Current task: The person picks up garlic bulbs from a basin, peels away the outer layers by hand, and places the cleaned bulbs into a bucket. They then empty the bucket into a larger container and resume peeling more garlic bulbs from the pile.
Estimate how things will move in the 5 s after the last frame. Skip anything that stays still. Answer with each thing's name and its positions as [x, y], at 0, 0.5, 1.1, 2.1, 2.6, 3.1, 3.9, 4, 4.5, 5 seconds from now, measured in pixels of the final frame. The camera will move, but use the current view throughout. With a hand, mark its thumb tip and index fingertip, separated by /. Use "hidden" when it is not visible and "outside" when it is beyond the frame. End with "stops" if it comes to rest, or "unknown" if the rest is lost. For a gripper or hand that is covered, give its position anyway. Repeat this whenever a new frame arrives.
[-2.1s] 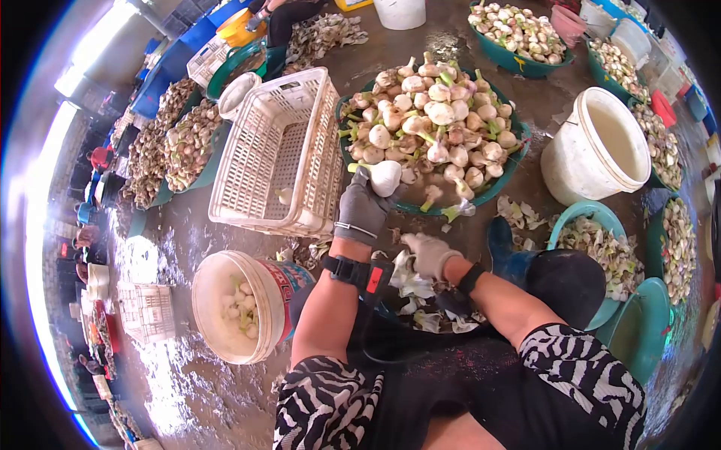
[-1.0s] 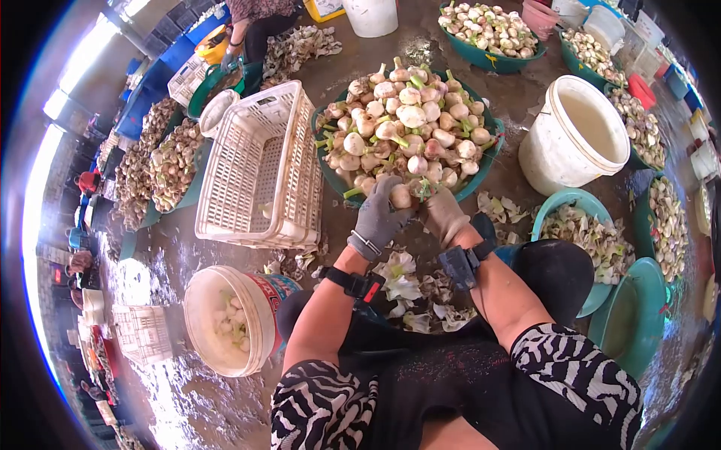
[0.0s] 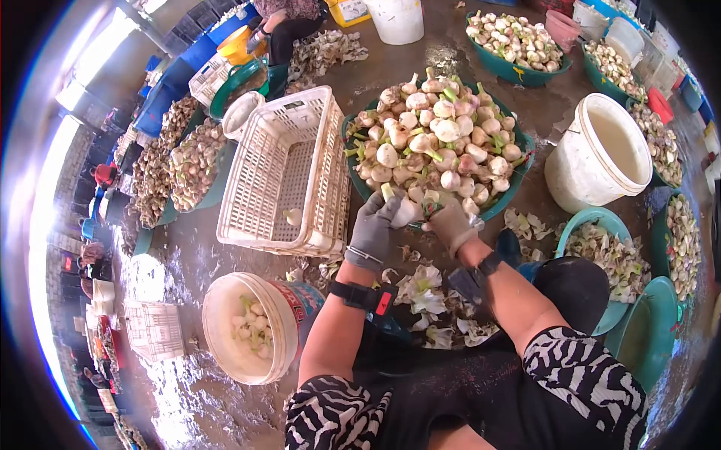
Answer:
small knife with green handle: [430, 207] [423, 203] [431, 215] [429, 201] [427, 195] [443, 210] [442, 217] [443, 214] [446, 198] [444, 192]
garlic bulb with short stem: [402, 209] [398, 198] [403, 208] [295, 185] hidden hidden hidden hidden hidden hidden
garlic bulb with green stem: hidden hidden hidden hidden [399, 195] [416, 212] [415, 221] [410, 221] [426, 197] [574, 101]
left hand: [395, 196]/[401, 190] [403, 189]/[403, 184] [402, 194]/[408, 187] [321, 177]/[335, 175] [408, 195]/[395, 180] [427, 220]/[414, 194] [413, 205]/[413, 198] [399, 196]/[407, 189] [404, 184]/[411, 184] [410, 178]/[415, 177]
right hand: [424, 217]/[417, 213] [409, 194]/[411, 203] [417, 214]/[420, 222] [386, 162]/[380, 145] [411, 188]/[413, 190] [434, 210]/[431, 211] [431, 221]/[428, 215] [430, 241]/[430, 238] [448, 174]/[429, 174] [448, 135]/[452, 121]

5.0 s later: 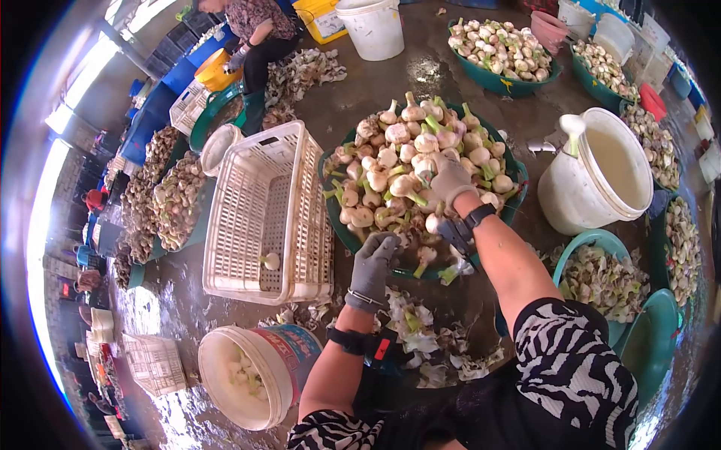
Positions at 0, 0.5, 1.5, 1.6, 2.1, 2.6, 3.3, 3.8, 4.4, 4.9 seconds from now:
small knife with green handle: [426, 254] [423, 244] hidden hidden [587, 157] hidden hidden hidden [577, 91] [441, 166]
garlic bulb with green stem: [572, 126] hidden hidden hidden [560, 172] [510, 161] hidden hidden hidden hidden
large garlic bulb with thick stem: [428, 169] [399, 250] [398, 230] [404, 225] [416, 224] [289, 205] [283, 200] [283, 198] [282, 200] [373, 182]
small white garlic bulb: hidden hidden [500, 137] [500, 137] [500, 137] [500, 137] [499, 135] [494, 136] [589, 78] hidden
left hand: [388, 238]/[395, 236] [407, 259]/[398, 236] [378, 222]/[391, 225] [385, 218]/[395, 221] [404, 221]/[405, 219] [293, 206]/[277, 202] [277, 195]/[269, 199] [279, 195]/[269, 198] [283, 198]/[271, 199] [349, 183]/[353, 172]
right hand: [431, 175]/[435, 158] [411, 240]/[411, 233] [530, 225]/[530, 214] [526, 239]/[524, 226] [585, 160]/[582, 146] [523, 180]/[528, 163] [503, 140]/[503, 132] [488, 142]/[488, 138] [579, 91]/[579, 81] [437, 170]/[431, 163]

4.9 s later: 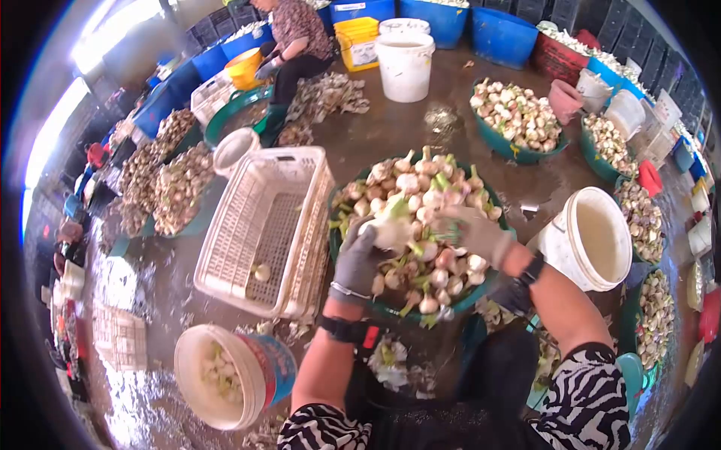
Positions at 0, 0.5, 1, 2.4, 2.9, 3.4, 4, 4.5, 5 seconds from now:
small knife with green handle: [448, 229] [424, 293] [424, 297] [393, 301] [399, 303] hidden hidden [430, 298] [426, 313]
large garlic bulb with thick stem: [389, 231] [393, 306] [403, 305] [365, 286] [375, 290] [279, 252] [267, 282] hidden hidden
large pinkish garlic bulb: hidden hidden hidden hidden hidden hidden hidden [409, 292] [392, 290]
left hand: [369, 228]/[372, 218] [370, 282]/[398, 288] [407, 312]/[403, 294] [351, 270]/[368, 265] [362, 274]/[375, 264] [304, 249]/[320, 246] [370, 270]/[375, 267] [418, 323]/[409, 291] [392, 309]/[403, 297]
right hand: [445, 232]/[441, 225] [407, 294]/[401, 284] [411, 305]/[407, 301] [385, 293]/[386, 287] [390, 293]/[395, 294] [429, 258]/[427, 239] [422, 262]/[425, 248] [416, 295]/[415, 294] [421, 310]/[417, 309]

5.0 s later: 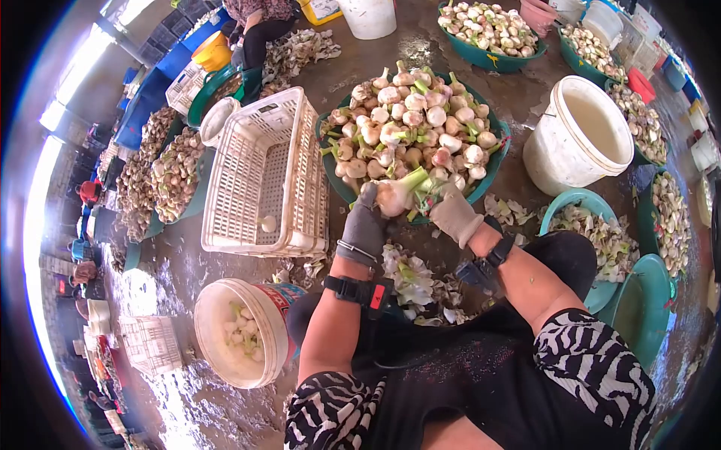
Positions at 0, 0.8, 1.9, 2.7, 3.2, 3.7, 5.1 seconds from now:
small knife with green handle: [428, 200] hidden hidden hidden [395, 174] [414, 189] [432, 197]
large pinkish garlic bulb: [393, 197] [398, 207] [369, 182] [263, 232] [266, 219] [266, 219] hidden
garlic bulb with green stem: hidden hidden hidden hidden [380, 187] [384, 193] [400, 197]
left hand: [387, 191]/[399, 183] [379, 179]/[388, 174] [323, 154]/[342, 149] [332, 169]/[337, 167] [395, 193]/[376, 174] [377, 183]/[383, 180] [388, 181]/[411, 207]
right hand: [422, 198]/[418, 199] [418, 217]/[419, 211] [395, 237]/[390, 225] [367, 197]/[369, 198] [381, 173]/[378, 174] [401, 196]/[397, 193] [419, 196]/[411, 189]

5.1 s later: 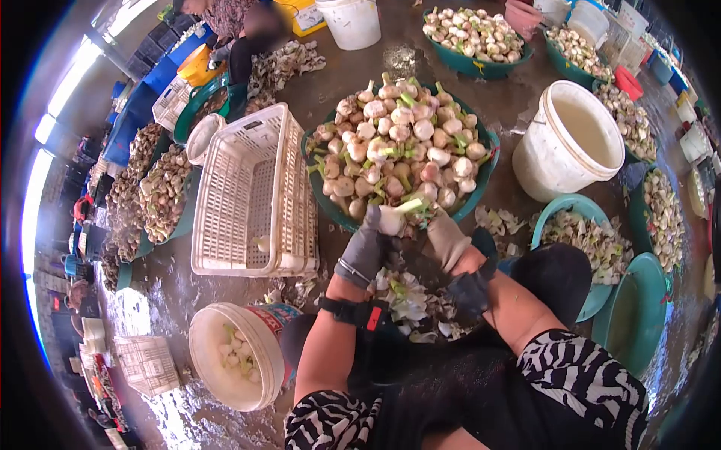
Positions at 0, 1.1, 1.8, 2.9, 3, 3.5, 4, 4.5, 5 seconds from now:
small knife with green handle: [422, 217] [415, 225] hidden [400, 185] [400, 196] [417, 212] [424, 218] [421, 226] [416, 222]
garlic bulb with green stem: [390, 219] [389, 219] [360, 212] hidden hidden hidden hidden hidden hidden
brownish garlic bulb: hidden hidden hidden [379, 189] [379, 196] [397, 223] [393, 219] [395, 226] [381, 215]
left hand: [377, 204]/[401, 229] [393, 214]/[393, 205] [332, 199]/[348, 196] [389, 204]/[364, 175] [389, 210]/[370, 181] [410, 240]/[391, 206] [399, 221]/[395, 208] [396, 215]/[383, 203] [360, 200]/[375, 194]
right hand: [408, 217]/[400, 210] [402, 221]/[403, 217] [395, 282]/[396, 275] [384, 197]/[378, 181] [390, 205]/[385, 192] [411, 215]/[404, 211] [412, 232]/[407, 221] [408, 230]/[402, 228] [424, 284]/[420, 277]

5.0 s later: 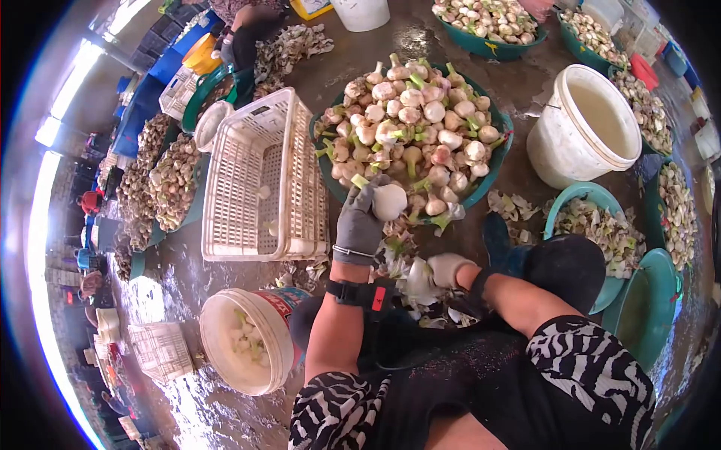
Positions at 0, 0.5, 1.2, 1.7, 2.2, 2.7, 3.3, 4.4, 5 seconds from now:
small knife with green handle: [425, 207] [419, 202] [415, 185] [411, 174] [427, 180] [410, 185] hidden hidden hidden
garlic bulb with long stem: hidden hidden [376, 149] [387, 182] [391, 185] [379, 182] [365, 186] [260, 164] hidden
unpeeled garlic bulb: hidden hidden hidden hidden hidden hidden hidden [337, 144] [349, 171]
left hand: [367, 186]/[383, 179] [375, 182]/[386, 180] [377, 165]/[356, 147] [400, 188]/[381, 168] [382, 178]/[395, 182] [370, 173]/[382, 179] [348, 170]/[363, 167] [300, 160]/[303, 157] [327, 170]/[318, 164]
right hand: [433, 270]/[430, 263] [403, 188]/[399, 179] [392, 145]/[392, 140] [397, 174]/[397, 182] [421, 197]/[418, 184] [399, 182]/[394, 180] [399, 231]/[401, 225] [339, 158]/[334, 153] [360, 173]/[353, 179]

